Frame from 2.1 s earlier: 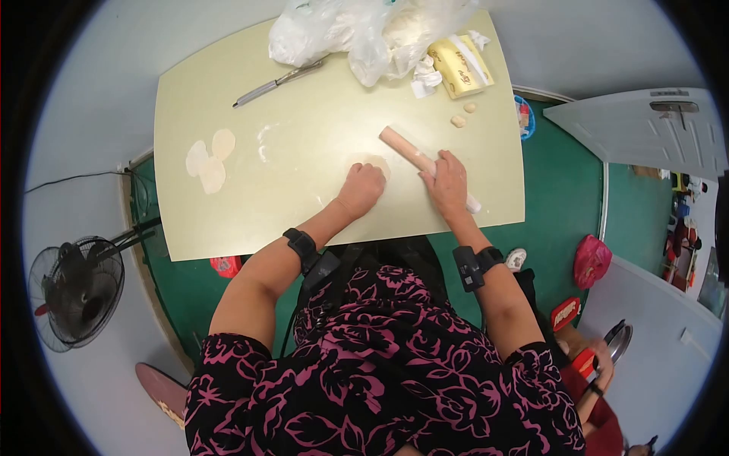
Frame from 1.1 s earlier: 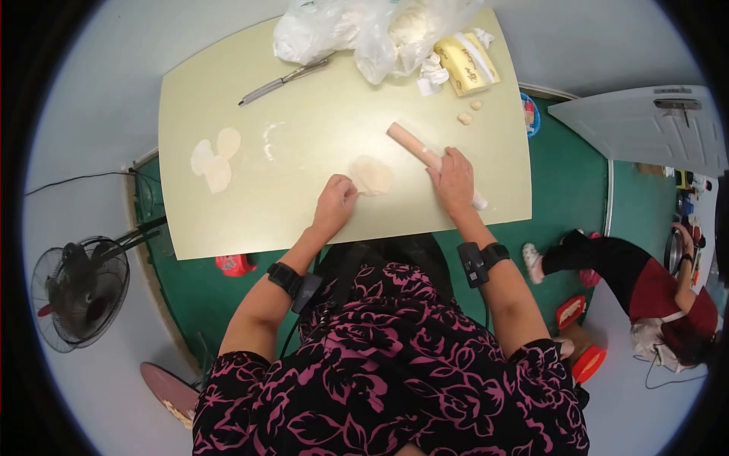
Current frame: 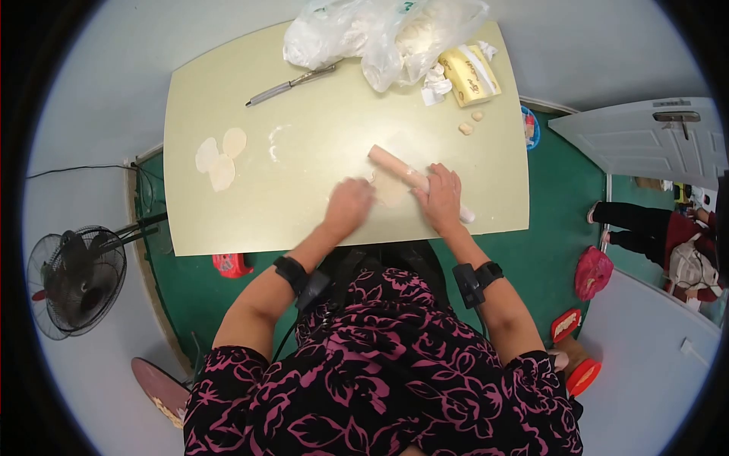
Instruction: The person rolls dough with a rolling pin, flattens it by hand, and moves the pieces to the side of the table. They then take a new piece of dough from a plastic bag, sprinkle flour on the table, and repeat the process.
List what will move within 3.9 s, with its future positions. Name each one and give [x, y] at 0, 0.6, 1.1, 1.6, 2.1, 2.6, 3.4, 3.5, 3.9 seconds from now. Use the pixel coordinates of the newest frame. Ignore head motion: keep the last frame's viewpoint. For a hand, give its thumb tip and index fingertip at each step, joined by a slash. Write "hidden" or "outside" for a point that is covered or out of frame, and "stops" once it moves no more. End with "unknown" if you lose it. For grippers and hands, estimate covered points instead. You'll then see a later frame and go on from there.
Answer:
wooden rolling pin: [421, 184] [404, 203] [405, 198] [412, 184] [444, 180] [445, 181] [413, 193] [413, 190] [427, 178]
flat round dough wrapper: [390, 187] [385, 184] [385, 181] [386, 188] [389, 184] [378, 177] [359, 181] [361, 181] [366, 176]
left hand: [374, 205]/[374, 194] [385, 247]/[387, 212] [383, 242]/[387, 211] [377, 215]/[371, 189] [385, 181]/[380, 176] [365, 168]/[359, 162] [345, 172]/[339, 170] [346, 173]/[340, 170] [350, 168]/[344, 170]
right hand: [415, 193]/[428, 179] [394, 209]/[404, 180] [394, 208]/[404, 176] [407, 191]/[415, 172] [439, 187]/[452, 177] [437, 186]/[451, 175] [402, 200]/[415, 181] [404, 194]/[418, 178] [419, 183]/[434, 175]

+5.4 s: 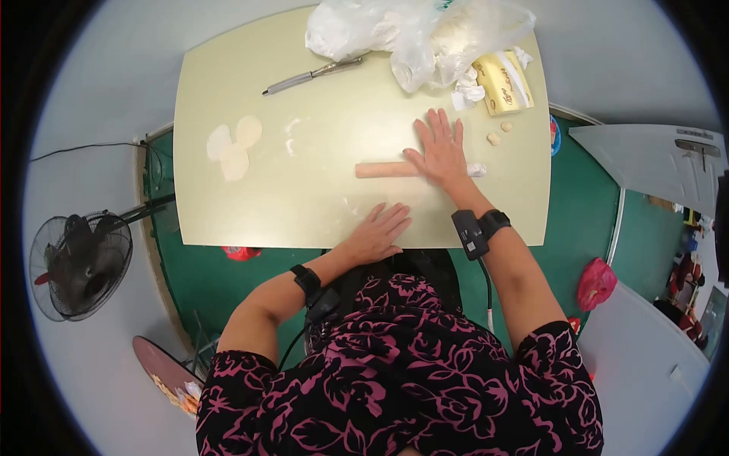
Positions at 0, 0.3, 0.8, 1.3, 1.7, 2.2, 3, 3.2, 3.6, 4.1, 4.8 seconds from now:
wooden rolling pin: [420, 170] [421, 193] [440, 169] [475, 183] stops
flat round dough wrapper: [400, 190] [403, 183] [406, 186] [405, 185] [378, 162] [305, 139] [376, 171] [375, 169] [374, 167] [347, 145] [352, 154]
left hand: [397, 254]/[407, 222] [398, 252]/[408, 220] [394, 183]/[384, 166] [391, 181]/[387, 178] [367, 145]/[359, 141] [338, 176]/[333, 157] [397, 202]/[392, 161] unknown
right hand: [406, 154]/[419, 123] [408, 199]/[418, 167] [441, 182]/[452, 167] [474, 195]/[488, 188] stops

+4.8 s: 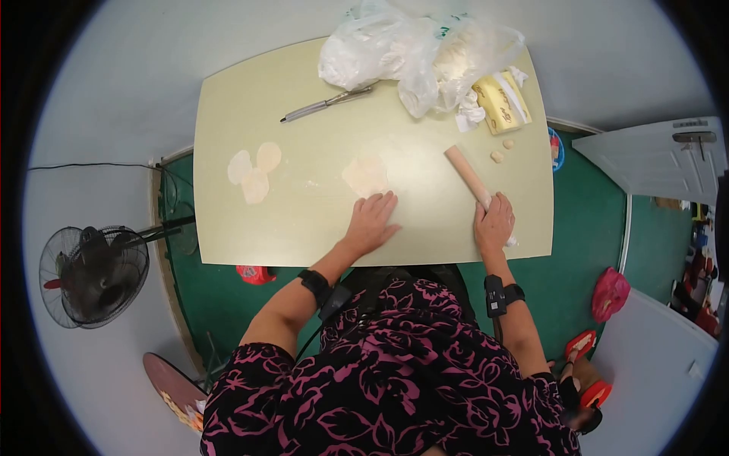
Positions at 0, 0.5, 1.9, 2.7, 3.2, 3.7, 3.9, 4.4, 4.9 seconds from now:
flat round dough wrapper: [367, 177] [374, 176] [380, 181] [378, 182] [366, 175] [354, 170] stops
left hand: [395, 227]/[393, 196] [421, 212]/[409, 170] [374, 182]/[366, 177] [366, 173]/[357, 173] [343, 168]/[348, 172] [370, 179]/[359, 164] [367, 194]/[364, 178] [353, 177]/[349, 177] [340, 152]/[343, 159]

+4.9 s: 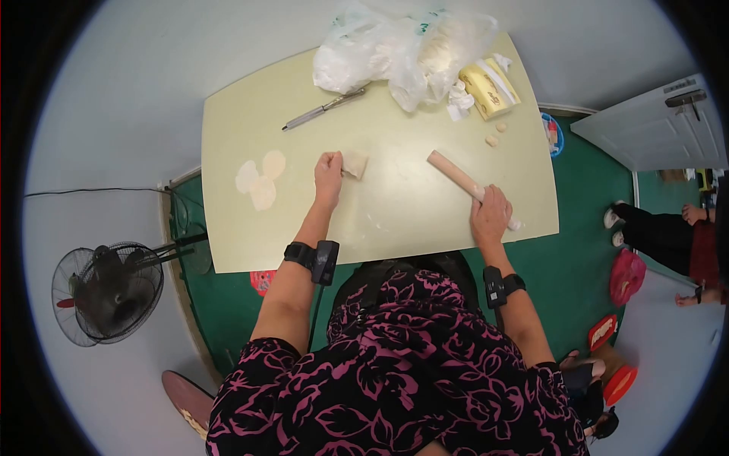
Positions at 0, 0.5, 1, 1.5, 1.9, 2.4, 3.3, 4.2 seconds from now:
flat round dough wrapper: [353, 165] [378, 190] [414, 206] [390, 182] [356, 176] [283, 208] [238, 211] [238, 211]
flat round dough wrapper: [273, 164] [273, 164] [273, 164] [273, 164] [273, 164] [273, 164] [274, 167] [372, 219]
left hand: [339, 152]/[343, 159] [403, 209]/[392, 180] [432, 234]/[431, 196] [401, 194]/[389, 180] [349, 166]/[351, 167] [270, 200]/[275, 208] [269, 163]/[262, 167] [392, 245]/[387, 206]

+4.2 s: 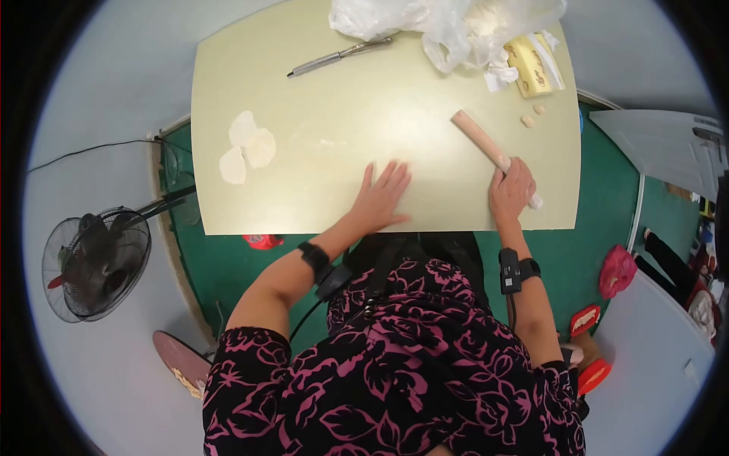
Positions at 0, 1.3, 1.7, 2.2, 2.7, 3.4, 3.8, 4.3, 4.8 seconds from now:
flat round dough wrapper: [386, 185] [347, 146] [347, 146] [364, 152] [373, 198] [358, 188] [378, 183] [381, 178] [358, 143]
left hand: [408, 217]/[407, 173] [374, 156]/[355, 132] [356, 158]/[351, 151] [366, 158]/[361, 155] [367, 195]/[360, 191] [394, 204]/[364, 167] [390, 203]/[378, 161] [401, 201]/[405, 167] [421, 199]/[418, 163]

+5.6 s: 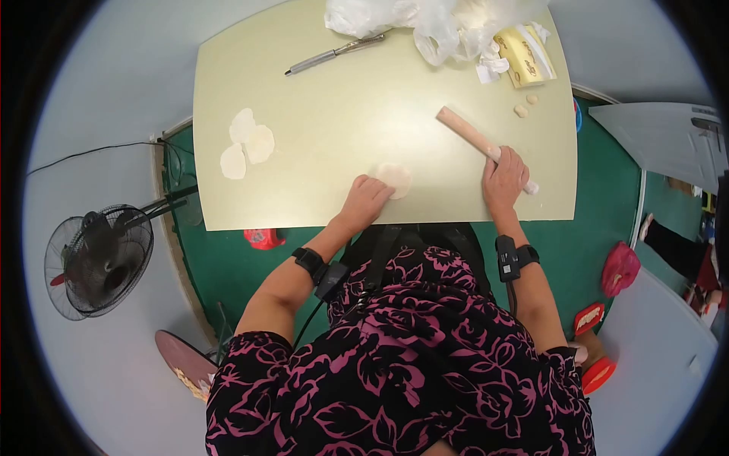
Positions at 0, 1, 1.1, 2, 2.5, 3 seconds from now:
flat round dough wrapper: [392, 180] [314, 104] [303, 96] [275, 98] stops
left hand: [384, 198]/[391, 191] [310, 93]/[312, 95] [294, 85]/[297, 86] [472, 20]/[474, 13] outside/[474, 0] [416, 89]/[416, 89]

